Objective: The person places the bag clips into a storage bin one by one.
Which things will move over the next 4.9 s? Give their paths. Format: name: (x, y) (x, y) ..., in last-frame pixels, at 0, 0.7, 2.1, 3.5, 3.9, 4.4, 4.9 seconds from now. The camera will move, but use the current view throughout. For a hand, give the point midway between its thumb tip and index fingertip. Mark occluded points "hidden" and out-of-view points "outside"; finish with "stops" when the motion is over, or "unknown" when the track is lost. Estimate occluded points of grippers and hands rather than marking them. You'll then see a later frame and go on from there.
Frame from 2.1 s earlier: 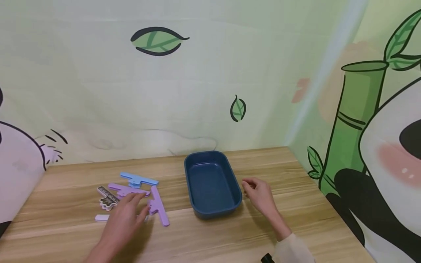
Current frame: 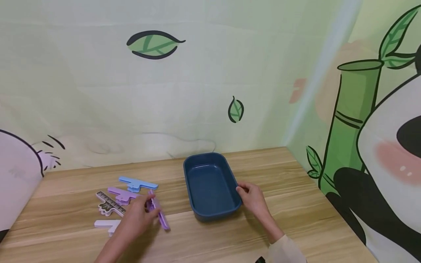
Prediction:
purple bag clip: (158, 210) (154, 187) (157, 170) (219, 176) (223, 178) (223, 180) (225, 185)
left hand: (160, 196) (155, 174) (159, 158) (217, 165) (221, 167) (221, 170) (223, 174)

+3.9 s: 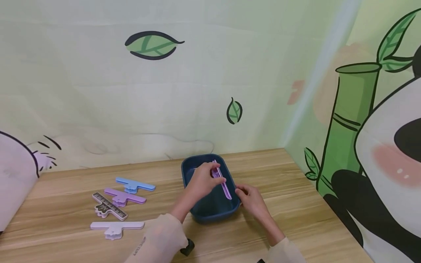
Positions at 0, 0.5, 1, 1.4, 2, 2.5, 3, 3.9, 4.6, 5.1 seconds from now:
purple bag clip: (221, 180) (221, 182) (223, 186) (223, 188) (224, 192) (224, 194) (223, 193) stops
left hand: (219, 169) (220, 171) (221, 175) (222, 177) (221, 179) (221, 181) (220, 175) (201, 169) (163, 170) (136, 173)

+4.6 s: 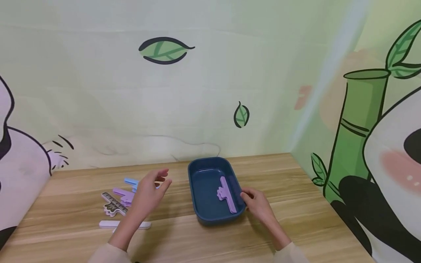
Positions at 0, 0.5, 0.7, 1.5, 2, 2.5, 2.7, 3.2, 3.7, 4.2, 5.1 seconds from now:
purple bag clip: (127, 195) (127, 195) (127, 195) (127, 195) (127, 195) (127, 195) (133, 195) (133, 195) (134, 197) (134, 193) (135, 171)
left hand: (171, 171) (144, 173) (137, 175) (130, 186) (132, 189) (133, 192) (134, 192) (135, 192) (135, 190) (135, 185) (135, 164)

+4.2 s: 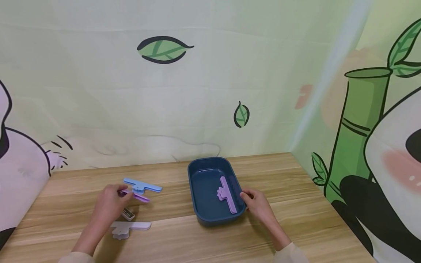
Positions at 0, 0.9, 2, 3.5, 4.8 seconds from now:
purple bag clip: (133, 194) (134, 172) (130, 162) (182, 173) (219, 186)
left hand: (135, 186) (134, 165) (131, 153) (179, 166) (216, 178)

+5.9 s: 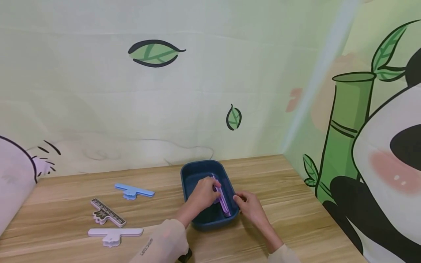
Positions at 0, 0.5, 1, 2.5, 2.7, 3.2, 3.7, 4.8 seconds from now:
left hand: (218, 185) (218, 182) (213, 175) (143, 178) (135, 180) (128, 181) (130, 183) (134, 187)

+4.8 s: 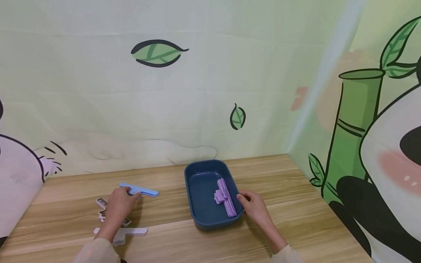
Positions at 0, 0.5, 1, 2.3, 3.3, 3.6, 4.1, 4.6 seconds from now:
blue bag clip: (138, 190) (138, 190) (138, 190) (132, 184) (131, 173) (135, 174) (148, 175) (169, 178)
left hand: (138, 187) (138, 188) (140, 189) (136, 175) (135, 162) (140, 163) (151, 163) (170, 167)

